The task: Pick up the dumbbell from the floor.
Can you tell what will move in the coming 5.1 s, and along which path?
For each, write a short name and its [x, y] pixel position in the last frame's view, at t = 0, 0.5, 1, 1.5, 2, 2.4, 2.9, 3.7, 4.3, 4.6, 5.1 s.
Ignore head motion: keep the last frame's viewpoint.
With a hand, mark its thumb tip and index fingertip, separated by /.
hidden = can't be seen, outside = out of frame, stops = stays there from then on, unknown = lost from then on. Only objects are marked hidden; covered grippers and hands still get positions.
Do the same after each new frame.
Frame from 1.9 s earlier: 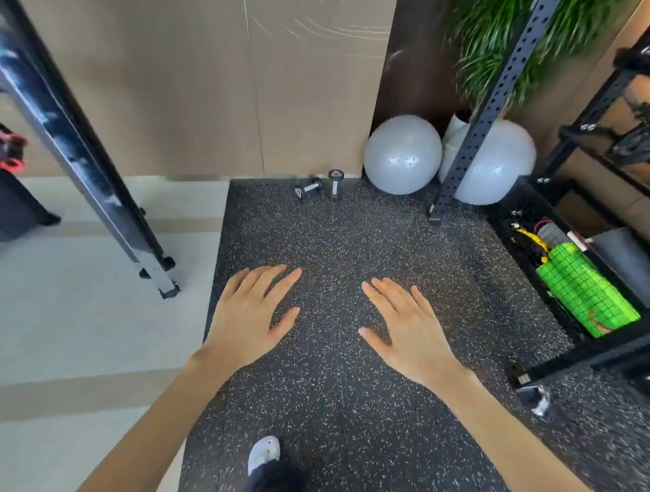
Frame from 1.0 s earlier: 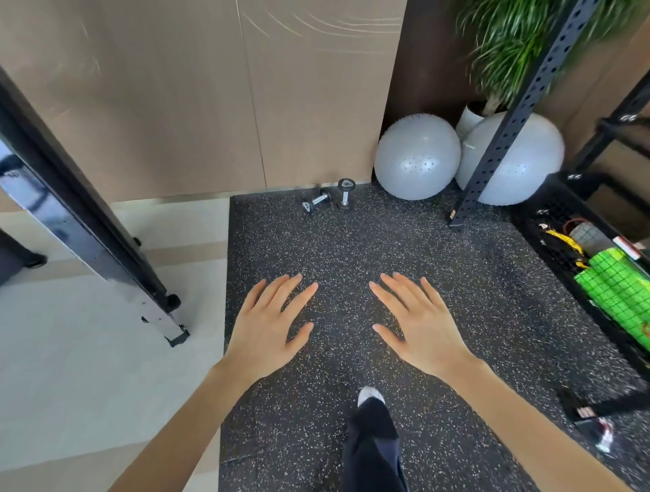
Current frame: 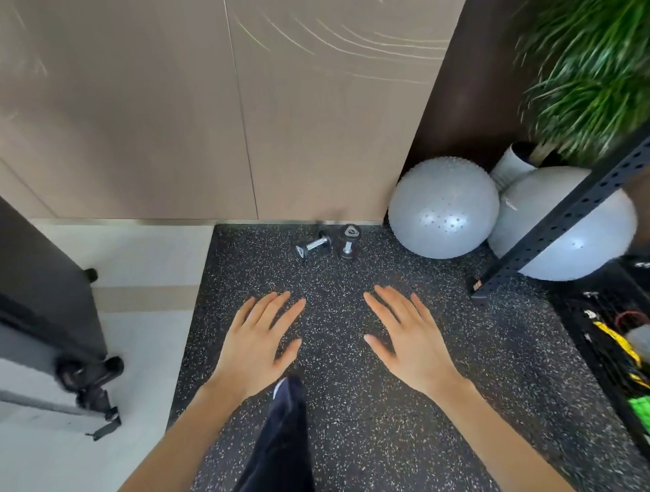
black dumbbell with chrome handle: [349, 242] [349, 242] [349, 242] [349, 242] [349, 242] [348, 243] [324, 263] [328, 262] [349, 244] [374, 194] [430, 166]
left hand: [297, 338]/[298, 306] [305, 196]/[307, 185] [337, 171]/[337, 164] [347, 192]/[346, 186] [357, 237]/[357, 224] [352, 243]/[355, 227] [322, 276]/[320, 256] [311, 268]/[306, 263] [319, 241]/[311, 233] [332, 189]/[322, 182] [372, 148]/[369, 140]
right hand: [368, 332]/[370, 297] [361, 204]/[365, 190] [382, 165]/[383, 157] [373, 193]/[375, 184] [363, 243]/[366, 234] [356, 243]/[356, 233] [332, 257]/[327, 247] [321, 261]/[317, 257] [334, 232]/[333, 233] [356, 176]/[357, 179] [407, 134]/[411, 143]

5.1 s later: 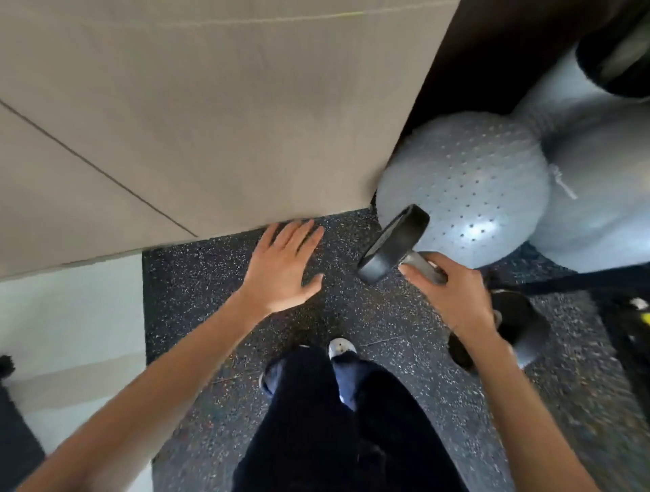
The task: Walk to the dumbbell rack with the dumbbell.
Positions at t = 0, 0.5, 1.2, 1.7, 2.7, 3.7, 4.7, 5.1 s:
black dumbbell with chrome handle: [452, 289] outside outside hidden hidden hidden hidden hidden
left hand: [321, 275]/[316, 233] [403, 335]/[440, 305] outside outside unknown
right hand: [401, 269]/[409, 257] [485, 430]/[497, 433] outside unknown

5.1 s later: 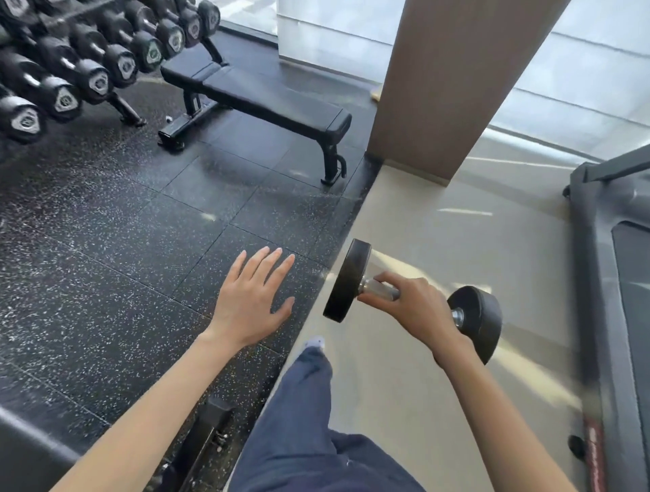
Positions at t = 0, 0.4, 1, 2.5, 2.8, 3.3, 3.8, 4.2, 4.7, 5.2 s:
black dumbbell with chrome handle: [410, 302] [419, 168] [428, 83] outside outside outside outside outside outside outside
left hand: [291, 296]/[286, 259] [326, 172]/[319, 152] [362, 91]/[355, 81] outside/[324, 1] outside outside outside outside outside outside
right hand: [360, 294]/[371, 283] [382, 161]/[388, 164] [402, 80]/[406, 87] outside outside outside outside outside outside outside

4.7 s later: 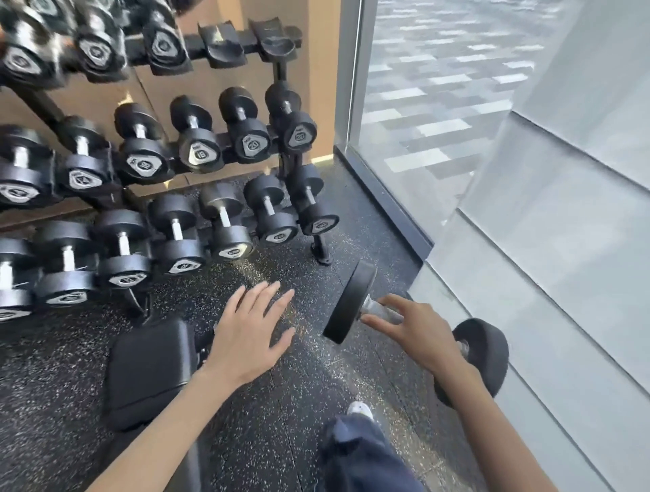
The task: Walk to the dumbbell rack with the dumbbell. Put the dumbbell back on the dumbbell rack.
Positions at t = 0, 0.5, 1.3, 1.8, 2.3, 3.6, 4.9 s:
black dumbbell with chrome handle: [414, 328] [414, 206] [364, 92] [369, 61] [338, 25] [231, 4] [233, 3]
left hand: [292, 327]/[286, 297] [333, 206]/[321, 195] [301, 104]/[293, 102] [318, 74]/[307, 74] [301, 57]/[287, 58] [249, 42]/[236, 48] [297, 61]/[289, 67]
right hand: [360, 320]/[373, 307] [374, 203]/[381, 201] [338, 87]/[342, 98] [350, 67]/[349, 69] [327, 33]/[321, 38] [234, 23]/[225, 27] [278, 58]/[264, 53]

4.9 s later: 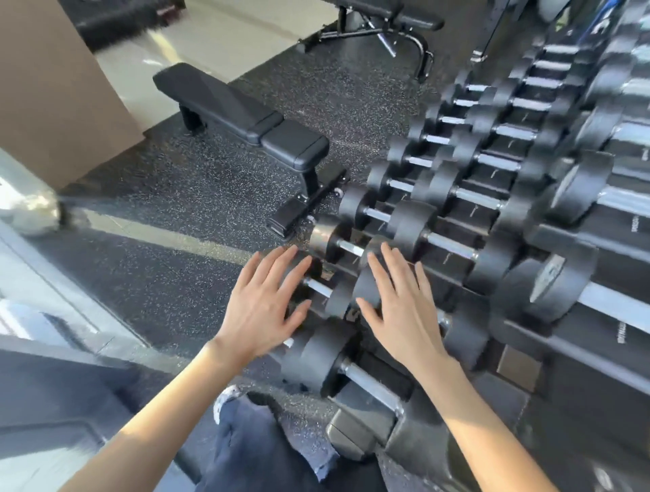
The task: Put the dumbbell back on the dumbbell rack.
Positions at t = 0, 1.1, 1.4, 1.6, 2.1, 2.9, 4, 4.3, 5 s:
left hand: [306, 301]/[302, 264] [115, 208]/[126, 183] [134, 170]/[142, 151] [155, 150]/[165, 134] [194, 106]/[205, 95] [233, 42]/[247, 37] [352, 3]/outside [360, 7]/[364, 4] outside
right hand: [361, 299]/[375, 256] [162, 207]/[181, 175] [174, 168]/[193, 142] [190, 146]/[213, 131] [225, 109]/[246, 104] [256, 45]/[271, 37] [379, 4]/outside [384, 8]/[391, 2] outside

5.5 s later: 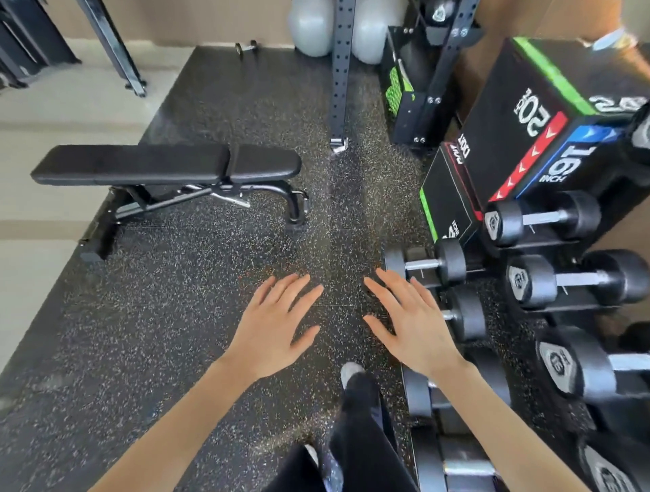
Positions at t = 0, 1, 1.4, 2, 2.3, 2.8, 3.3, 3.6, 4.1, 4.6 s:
left hand: [316, 323]/[314, 290] [329, 134]/[323, 124] [314, 71]/[312, 62] [320, 45]/[315, 42] [329, 26]/[323, 21] [307, 23]/[301, 22] outside [272, 2]/[267, 1] outside outside
right hand: [369, 313]/[370, 281] [368, 127]/[366, 114] [347, 65]/[348, 50] [352, 44]/[351, 37] [352, 16]/[350, 11] [332, 17]/[329, 17] outside outside outside outside

